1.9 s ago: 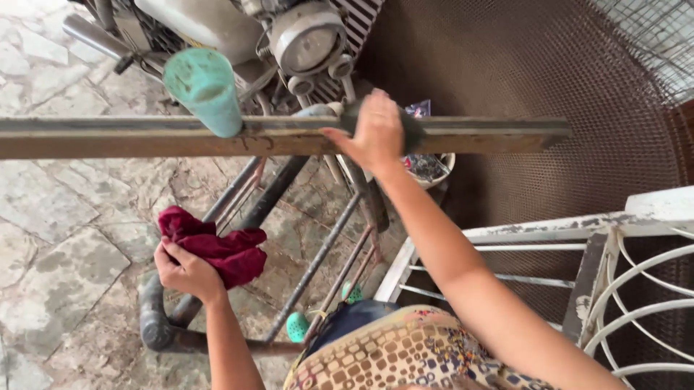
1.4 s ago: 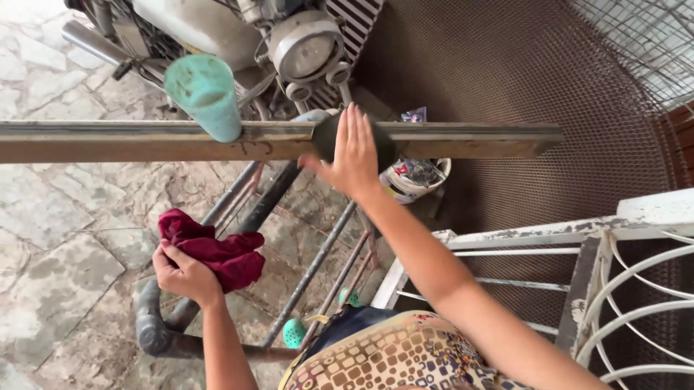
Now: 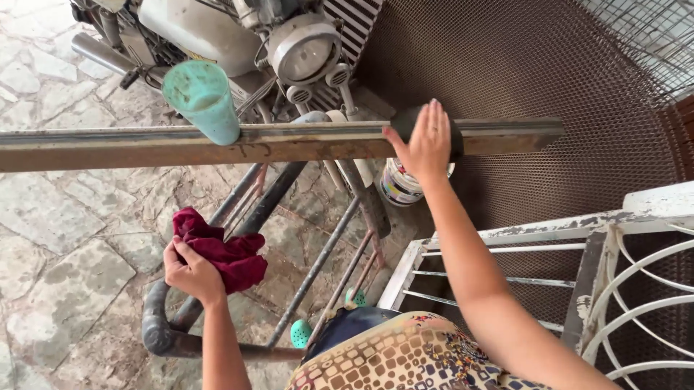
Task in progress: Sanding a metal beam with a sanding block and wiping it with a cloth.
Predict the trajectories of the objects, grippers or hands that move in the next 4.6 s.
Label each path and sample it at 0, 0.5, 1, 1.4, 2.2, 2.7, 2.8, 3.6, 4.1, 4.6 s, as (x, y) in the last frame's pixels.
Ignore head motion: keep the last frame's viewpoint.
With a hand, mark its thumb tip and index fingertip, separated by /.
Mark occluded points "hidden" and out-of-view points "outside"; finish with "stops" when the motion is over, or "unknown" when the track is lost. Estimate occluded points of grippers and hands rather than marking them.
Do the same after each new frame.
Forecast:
dark sandpaper sheet: (427, 136) (387, 137) (346, 151) (335, 147) (333, 146) (328, 139) (318, 150) (357, 151) (405, 138) (387, 142)
right hand: (379, 134)/(424, 104) (339, 138)/(380, 102) (298, 173)/(330, 122) (291, 170)/(323, 117) (286, 171)/(319, 116) (278, 149)/(319, 106) (268, 172)/(304, 119) (312, 164)/(349, 121) (361, 135)/(399, 105) (341, 143)/(379, 107)

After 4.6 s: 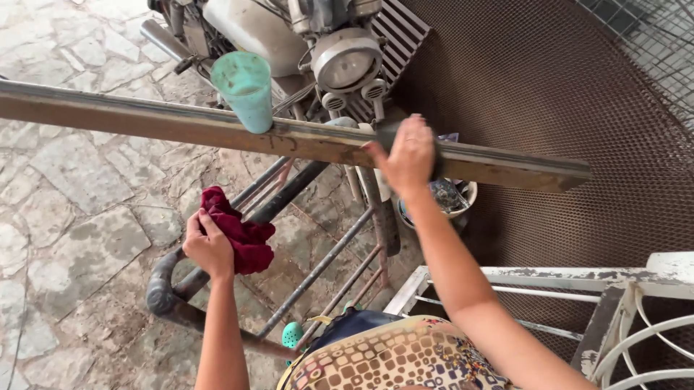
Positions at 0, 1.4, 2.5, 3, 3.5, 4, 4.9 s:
dark sandpaper sheet: (408, 153) (447, 158) (446, 157) (464, 155) (455, 157) (484, 158) (515, 158)
right hand: (363, 146)/(405, 118) (404, 154)/(450, 129) (402, 173)/(443, 136) (423, 148)/(463, 123) (413, 157)/(457, 129) (443, 159)/(488, 135) (481, 128)/(509, 138)

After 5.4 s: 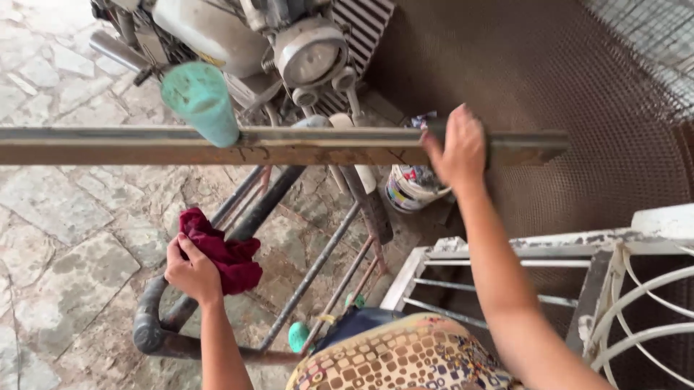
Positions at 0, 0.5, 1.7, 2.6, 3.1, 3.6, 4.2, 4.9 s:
dark sandpaper sheet: (455, 142) (466, 146) (488, 148) (517, 133) (508, 140) (531, 135) (535, 143) (548, 138)
right hand: (422, 138)/(452, 110) (424, 164)/(458, 127) (457, 166)/(484, 127) (477, 137)/(516, 110) (471, 143)/(507, 112) (489, 146)/(530, 118) (506, 144)/(545, 118) (519, 129)/(554, 112)

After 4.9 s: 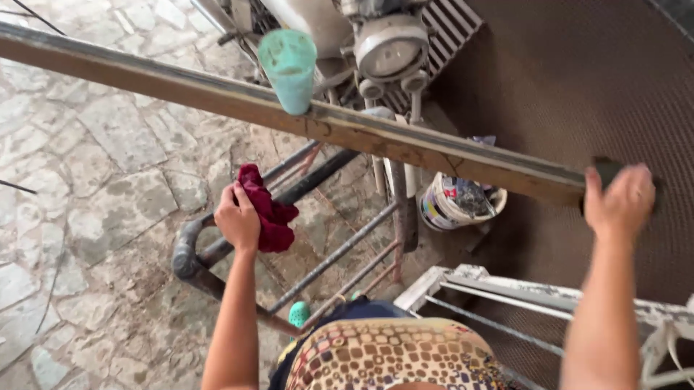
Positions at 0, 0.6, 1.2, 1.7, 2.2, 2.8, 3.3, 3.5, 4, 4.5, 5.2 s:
dark sandpaper sheet: (620, 190) (537, 173) (470, 154) (435, 148) (450, 148) (449, 148) (458, 145) (411, 142) (419, 146) (418, 145) (488, 153)
right hand: (590, 172)/(634, 165) (490, 164)/(541, 142) (422, 153)/(467, 123) (387, 141)/(431, 113) (406, 137)/(448, 118) (406, 146)/(451, 121) (413, 127)/(456, 117) (360, 150)/(408, 114) (367, 148)/(414, 117) (365, 149)/(413, 116) (440, 147)/(491, 131)

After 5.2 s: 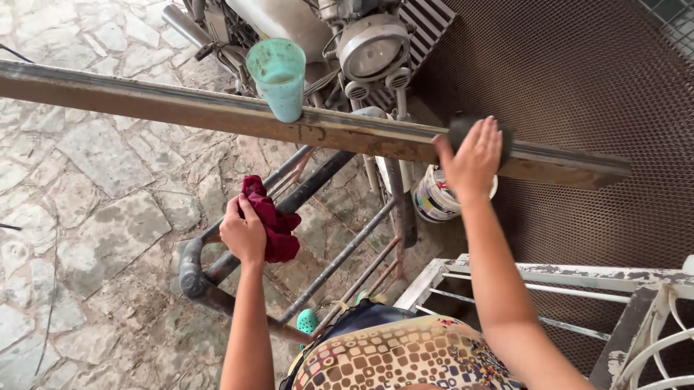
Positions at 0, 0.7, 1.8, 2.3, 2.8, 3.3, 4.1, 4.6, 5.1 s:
dark sandpaper sheet: (478, 142) (439, 146) (497, 154) (508, 150) (530, 152) (542, 152) (510, 156) (535, 162) (561, 158)
right hand: (431, 140)/(478, 120) (392, 151)/(434, 119) (444, 151)/(496, 129) (461, 150)/(510, 129) (474, 158)/(527, 133) (488, 151)/(541, 131) (458, 161)/(503, 133) (483, 163)/(533, 141) (516, 151)/(562, 136)

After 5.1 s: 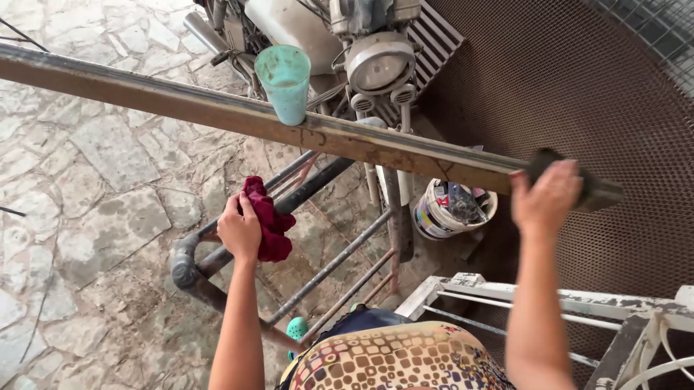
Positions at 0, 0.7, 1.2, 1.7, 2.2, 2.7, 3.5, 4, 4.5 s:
dark sandpaper sheet: (558, 180) (534, 173) (554, 179) (554, 176) (574, 181) (440, 149) (425, 151) stops
burgundy cloth: (268, 221) (268, 222) (264, 222) (264, 223) (265, 222) (265, 222) (602, 234) (552, 183) (569, 189)
left hand: (243, 194)/(246, 195) (241, 196)/(244, 194) (239, 194)/(243, 198) (238, 195)/(245, 202) (239, 195)/(243, 195) (241, 191)/(244, 193) (456, 275)/(468, 256) (390, 254)/(400, 244) (369, 251)/(379, 238)
right hand: (515, 170)/(560, 159) (496, 157)/(535, 146) (517, 159)/(562, 154) (505, 177)/(546, 155) (522, 172)/(573, 159) (383, 154)/(426, 125) (677, 218)/(629, 218) (544, 161)/(536, 166) (587, 165)/(581, 178)

